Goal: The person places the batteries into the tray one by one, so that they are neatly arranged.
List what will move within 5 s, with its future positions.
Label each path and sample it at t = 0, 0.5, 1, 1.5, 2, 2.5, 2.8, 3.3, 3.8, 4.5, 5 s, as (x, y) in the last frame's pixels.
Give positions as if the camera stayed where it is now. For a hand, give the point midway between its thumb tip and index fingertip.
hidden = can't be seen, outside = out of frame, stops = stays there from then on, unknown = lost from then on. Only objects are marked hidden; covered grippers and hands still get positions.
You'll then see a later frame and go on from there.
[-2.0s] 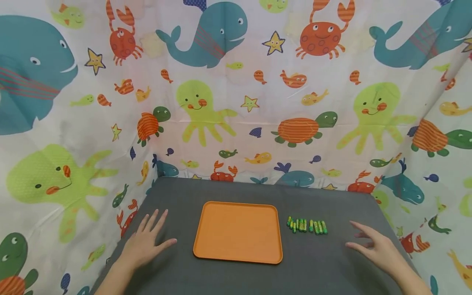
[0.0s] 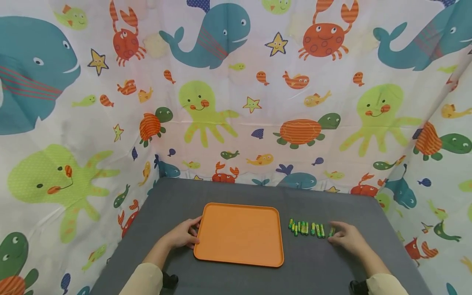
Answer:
green and yellow battery: (331, 233) (331, 226) (317, 216) (295, 212) (281, 219) (280, 220) (277, 214) (267, 217) (250, 224) (231, 222) (226, 223)
right hand: (329, 231) (330, 225) (314, 213) (297, 209) (284, 214) (279, 219) (276, 215) (265, 218) (248, 224) (229, 225) (224, 224)

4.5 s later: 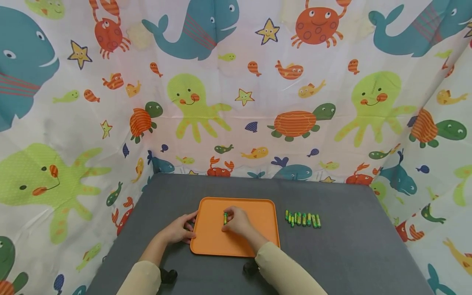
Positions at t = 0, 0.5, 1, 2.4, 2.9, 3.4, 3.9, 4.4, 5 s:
green and yellow battery: (225, 218) (220, 219) (215, 219) (237, 228) stops
green and yellow battery: (318, 220) (318, 220) (318, 220) (318, 220) (318, 220) (318, 220) (319, 222) (312, 214) (275, 211)
right hand: (225, 219) (220, 219) (214, 220) (279, 206) (315, 214) (318, 221) (318, 221) (311, 212) (275, 210)

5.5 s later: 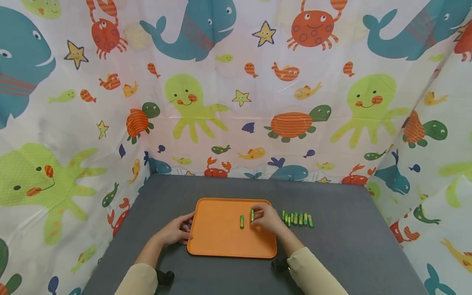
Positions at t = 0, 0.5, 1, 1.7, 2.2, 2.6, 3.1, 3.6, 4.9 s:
green and yellow battery: (252, 216) (243, 220) (237, 221) stops
green and yellow battery: (310, 220) (310, 220) (310, 220) (310, 220) (310, 220) (310, 220) (310, 220) (311, 221) (286, 213)
right hand: (253, 215) (243, 220) (238, 220) (237, 219) (251, 210) (279, 202) (306, 211) (310, 221) (286, 212)

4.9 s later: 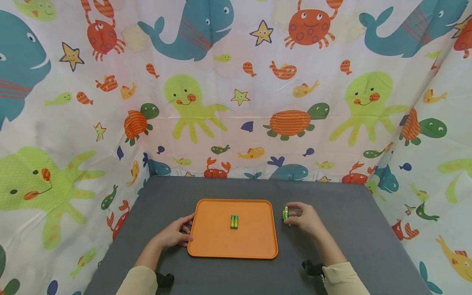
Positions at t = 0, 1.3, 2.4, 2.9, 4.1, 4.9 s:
green and yellow battery: (286, 212) (240, 221) stops
green and yellow battery: (306, 218) (306, 218) (306, 218) hidden (308, 217) (280, 211)
right hand: (286, 212) (241, 221) (250, 216) (283, 206) (307, 216) (280, 210)

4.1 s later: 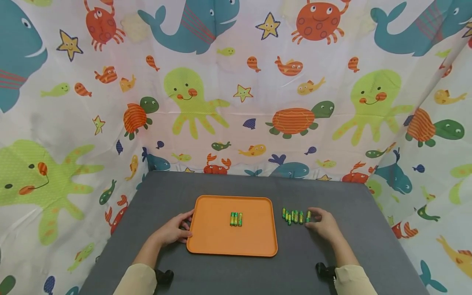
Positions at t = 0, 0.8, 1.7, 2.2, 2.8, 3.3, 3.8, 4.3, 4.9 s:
green and yellow battery: (308, 216) (281, 211) (250, 218) (243, 218) stops
right hand: (308, 215) (281, 209) (249, 217) (244, 217) (246, 215) (268, 208) (295, 207) (302, 217) (303, 214)

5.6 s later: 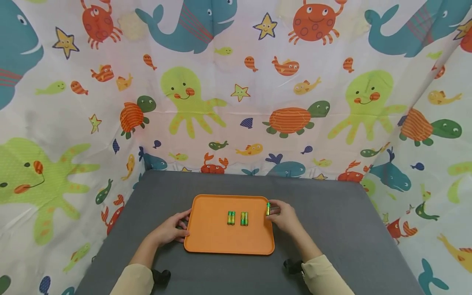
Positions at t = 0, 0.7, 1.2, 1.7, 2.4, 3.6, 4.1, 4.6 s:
green and yellow battery: (268, 209) (248, 219) (244, 219) stops
right hand: (269, 208) (248, 219) (245, 219) (254, 214) (286, 207) (294, 216) (295, 215) (291, 209)

